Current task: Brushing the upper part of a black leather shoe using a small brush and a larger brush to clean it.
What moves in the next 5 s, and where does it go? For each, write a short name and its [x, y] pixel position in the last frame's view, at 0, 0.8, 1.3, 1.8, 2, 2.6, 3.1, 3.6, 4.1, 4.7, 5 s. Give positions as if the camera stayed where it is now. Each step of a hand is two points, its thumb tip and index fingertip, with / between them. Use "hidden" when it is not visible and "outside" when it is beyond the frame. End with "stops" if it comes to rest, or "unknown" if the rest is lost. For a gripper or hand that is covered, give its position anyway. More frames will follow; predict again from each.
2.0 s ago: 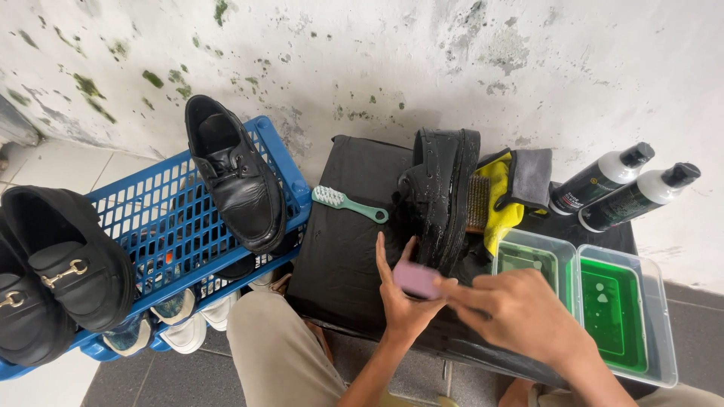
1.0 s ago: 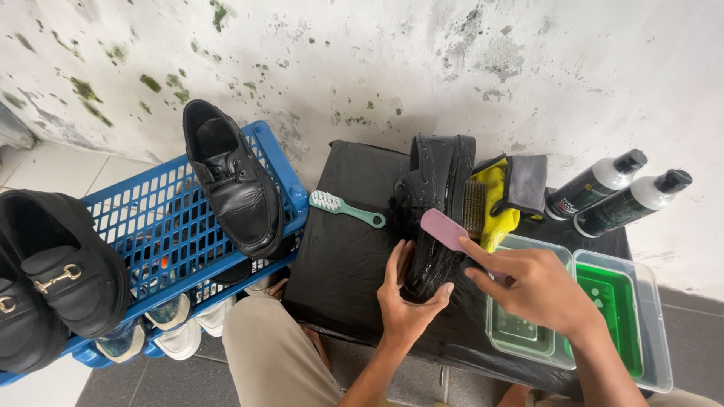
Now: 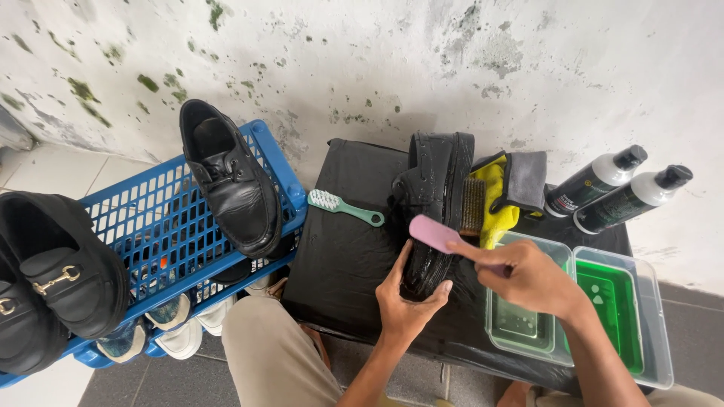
pink cleaning brush: [455, 245] [463, 218] [454, 238] [458, 241] [452, 264] [452, 269] [459, 231] [461, 207] [455, 171] stops
right hand: [484, 280]/[449, 246] [486, 256]/[460, 220] [475, 264]/[454, 239] [477, 257]/[466, 237] [472, 274]/[459, 257] [470, 282]/[462, 262] [474, 250]/[475, 227] [474, 225]/[483, 209] [461, 184]/[469, 178] [455, 182]/[473, 194] [458, 179]/[475, 192]

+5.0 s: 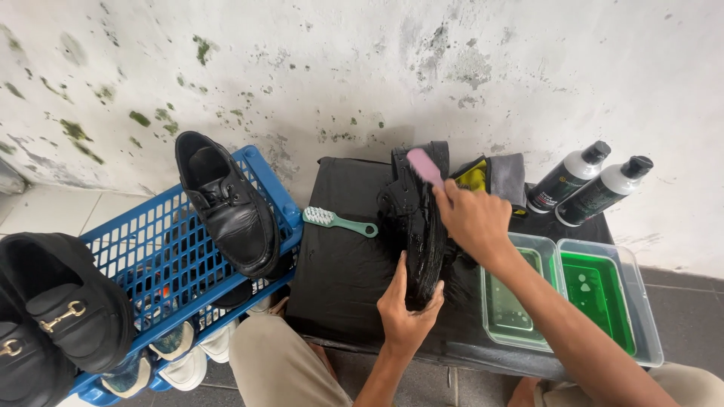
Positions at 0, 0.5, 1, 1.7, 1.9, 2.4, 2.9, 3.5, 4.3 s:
pink cleaning brush: [433, 177] [432, 193] [448, 184] [461, 214] [460, 252] [458, 225] [456, 255] [455, 232] [440, 179]
right hand: [441, 186]/[459, 197] [445, 203]/[443, 191] [461, 198]/[460, 189] [478, 231]/[474, 210] [480, 259]/[466, 245] [476, 241]/[473, 216] [477, 269]/[464, 249] [475, 251]/[469, 230] [452, 201]/[450, 185]

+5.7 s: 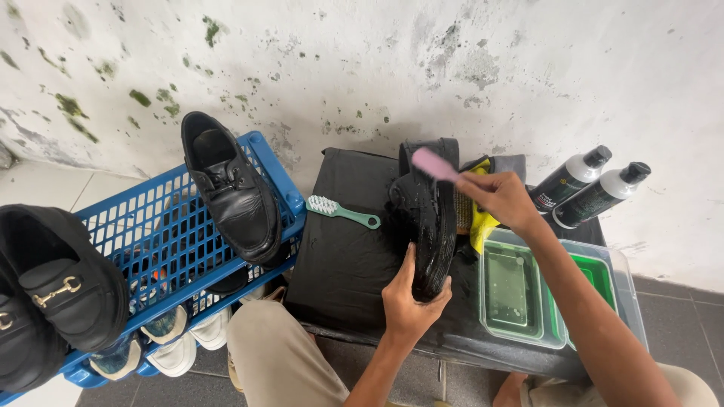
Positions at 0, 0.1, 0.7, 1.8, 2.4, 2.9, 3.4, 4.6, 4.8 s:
pink cleaning brush: [449, 174] [442, 211] [457, 216] [439, 188] [439, 173] [449, 173] [456, 201] [457, 244] [459, 219]
right hand: [461, 188]/[459, 181] [462, 217]/[451, 213] [483, 221]/[469, 217] [456, 193]/[446, 185] [451, 181]/[452, 172] [461, 184]/[457, 189] [476, 205]/[464, 196] [473, 247]/[464, 237] [476, 231]/[471, 217]

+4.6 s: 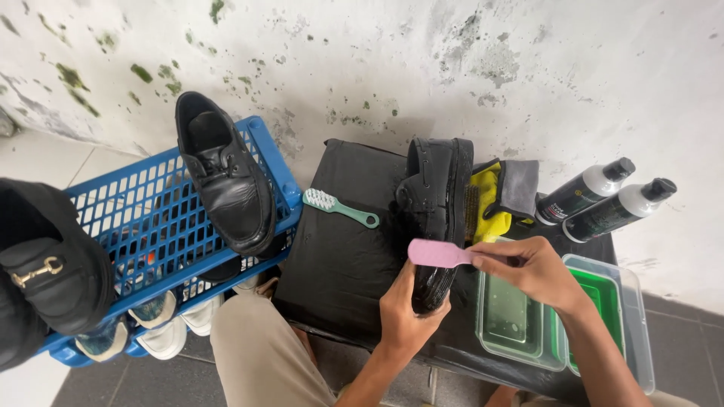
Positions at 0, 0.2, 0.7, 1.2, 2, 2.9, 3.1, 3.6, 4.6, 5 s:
pink cleaning brush: [460, 257] [465, 231] [453, 264] [466, 233] [468, 238] [474, 236] [475, 229] [477, 220] [467, 240] [469, 232]
right hand: [478, 262]/[469, 250] [482, 245]/[478, 229] [470, 272]/[460, 256] [481, 250]/[476, 232] [482, 262]/[476, 237] [492, 262]/[486, 237] [491, 251]/[487, 225] [489, 242]/[487, 224] [484, 261]/[475, 238] [486, 256]/[480, 226]

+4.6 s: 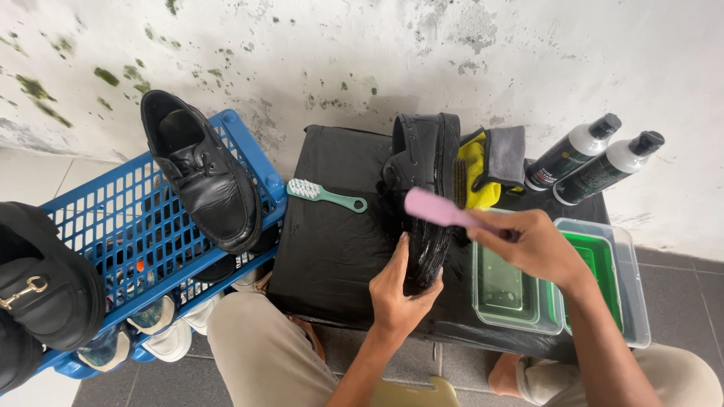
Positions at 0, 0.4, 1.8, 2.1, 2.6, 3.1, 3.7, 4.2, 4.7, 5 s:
pink cleaning brush: [456, 217] [456, 209] [453, 227] [452, 222] [455, 237] [456, 217] [457, 214] [453, 221] [450, 181] [449, 179]
right hand: [474, 237]/[464, 214] [475, 231]/[467, 202] [469, 247]/[457, 228] [466, 243]/[458, 222] [473, 255]/[461, 232] [471, 241]/[464, 215] [471, 236]/[464, 213] [469, 241]/[460, 218] [464, 197]/[461, 178] [463, 194]/[456, 181]

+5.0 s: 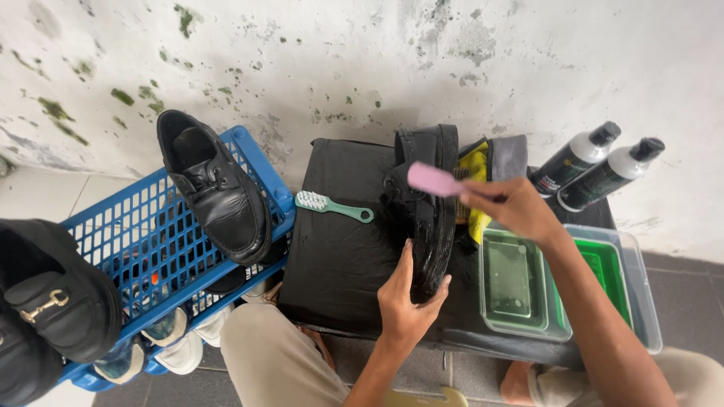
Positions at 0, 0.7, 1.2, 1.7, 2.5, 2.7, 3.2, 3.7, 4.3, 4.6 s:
pink cleaning brush: [452, 187] [459, 152] [447, 163] [448, 198] [549, 261] [522, 271] [530, 269] [541, 298] [512, 234] [449, 167]
right hand: [466, 200]/[459, 188] [467, 165]/[472, 153] [456, 174]/[457, 166] [460, 208]/[460, 199] [553, 285]/[567, 273] [524, 294]/[534, 282] [535, 292]/[539, 279] [569, 323]/[531, 309] [530, 257]/[517, 248] [461, 172]/[453, 170]

